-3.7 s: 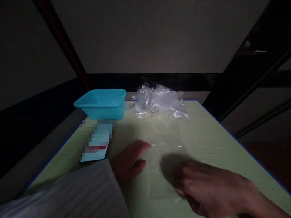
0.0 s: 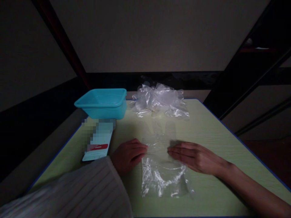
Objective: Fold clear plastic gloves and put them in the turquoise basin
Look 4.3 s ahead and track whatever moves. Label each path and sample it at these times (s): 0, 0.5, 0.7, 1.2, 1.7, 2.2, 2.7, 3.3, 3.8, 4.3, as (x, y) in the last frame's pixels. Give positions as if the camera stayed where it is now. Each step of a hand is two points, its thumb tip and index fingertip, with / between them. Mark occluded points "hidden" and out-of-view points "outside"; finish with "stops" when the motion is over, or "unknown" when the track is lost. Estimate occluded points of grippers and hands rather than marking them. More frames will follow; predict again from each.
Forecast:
clear plastic glove: (161, 159) (161, 155) (161, 149) (161, 140) (160, 137) (160, 134) (160, 136) stops
left hand: (145, 153)/(149, 154) (143, 150)/(148, 150) (144, 147)/(146, 150) (145, 144)/(146, 137) (146, 142)/(144, 132) (145, 141)/(143, 131) (145, 146)/(142, 130) stops
right hand: (179, 159)/(168, 155) (178, 154)/(168, 152) (177, 146)/(170, 150) (175, 139)/(170, 139) (174, 137)/(172, 131) (174, 137)/(170, 129) (175, 140)/(174, 129) (176, 139)/(175, 129) (176, 138)/(175, 129) (177, 144)/(175, 132)

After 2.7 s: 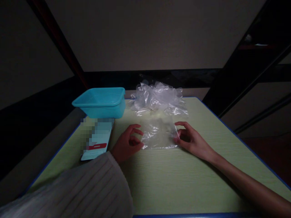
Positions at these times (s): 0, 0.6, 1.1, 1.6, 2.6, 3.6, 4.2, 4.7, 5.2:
left hand: (143, 144)/(140, 129) (141, 147)/(140, 130) (142, 145)/(140, 130) (143, 146)/(140, 130) (155, 172)/(160, 146) (154, 174)/(161, 150) (149, 160)/(155, 143) (147, 155)/(152, 142) (146, 152)/(150, 146)
right hand: (173, 138)/(173, 127) (175, 137)/(173, 128) (175, 136)/(174, 127) (176, 142)/(174, 131) (170, 172)/(159, 144) (170, 152)/(165, 131) (177, 156)/(169, 148) (180, 151)/(174, 153) (177, 146)/(173, 147)

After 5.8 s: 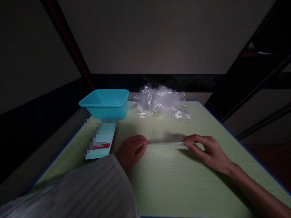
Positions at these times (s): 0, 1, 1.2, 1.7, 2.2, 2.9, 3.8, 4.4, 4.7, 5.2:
clear plastic glove: (165, 140) (162, 160) (162, 160) (163, 147) (158, 156) stops
left hand: (145, 145)/(148, 147) (147, 140)/(141, 141) (147, 139)/(142, 139) (136, 127)/(132, 123) (139, 133)/(139, 129) (175, 210)/(182, 176) (173, 208)/(182, 179) (170, 208)/(177, 179) (140, 154)/(147, 147) (139, 156)/(148, 148)
right hand: (187, 144)/(184, 147) (174, 144)/(172, 139) (173, 145)/(172, 141) (179, 137)/(181, 133) (180, 149)/(179, 150) (172, 149)/(163, 140) (168, 148)/(164, 138) (169, 145)/(164, 138) (173, 143)/(168, 137) (175, 173)/(164, 153)

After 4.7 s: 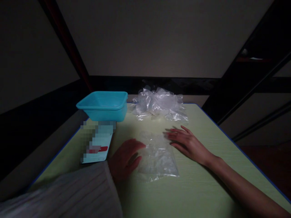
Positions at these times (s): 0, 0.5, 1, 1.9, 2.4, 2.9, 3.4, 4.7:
left hand: (138, 157)/(145, 150) (137, 159)/(146, 151) (147, 168)/(154, 149) (133, 146)/(136, 137) (139, 160)/(146, 153) (145, 173)/(155, 161) (145, 175)/(154, 161) (141, 166)/(149, 152)
right hand: (171, 146)/(166, 140) (173, 177)/(162, 156) (167, 177)/(158, 158) (174, 164)/(169, 156) (175, 178)/(171, 175) (175, 175)/(170, 175) (174, 173)/(170, 173) (172, 159)/(162, 154)

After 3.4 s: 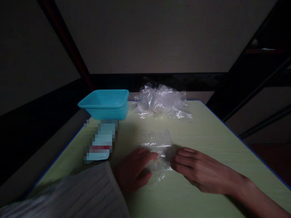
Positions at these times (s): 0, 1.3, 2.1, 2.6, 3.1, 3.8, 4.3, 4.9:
clear plastic glove: (158, 154) (158, 153) (157, 154) (158, 146) (157, 141) stops
left hand: (148, 174)/(157, 160) (144, 165)/(152, 150) (137, 149)/(141, 143) (137, 149)/(141, 141) (136, 146)/(137, 138) (138, 149)/(137, 135) stops
right hand: (179, 172)/(174, 173) (176, 158)/(165, 153) (179, 161)/(167, 155) (175, 149)/(179, 157) (168, 137)/(176, 146) (169, 135)/(174, 142) (169, 133)/(171, 138) (170, 133)/(169, 130)

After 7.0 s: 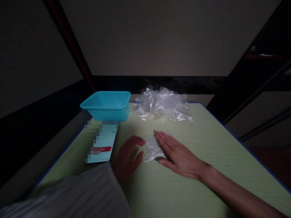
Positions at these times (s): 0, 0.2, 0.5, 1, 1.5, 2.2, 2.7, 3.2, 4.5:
left hand: (140, 151)/(145, 147) (140, 150)/(145, 146) (140, 151)/(144, 146) (149, 158)/(156, 150) (169, 162)/(160, 138) (170, 164)/(158, 139) (170, 163)/(159, 139) (170, 163)/(158, 139) (142, 136)/(141, 128)
right hand: (157, 162)/(155, 136) (156, 164)/(155, 137) (156, 165)/(154, 139) (155, 167)/(149, 145) (157, 159)/(157, 135) (159, 156)/(157, 137) (157, 157)/(157, 137) (158, 159)/(158, 136) (172, 145)/(166, 136)

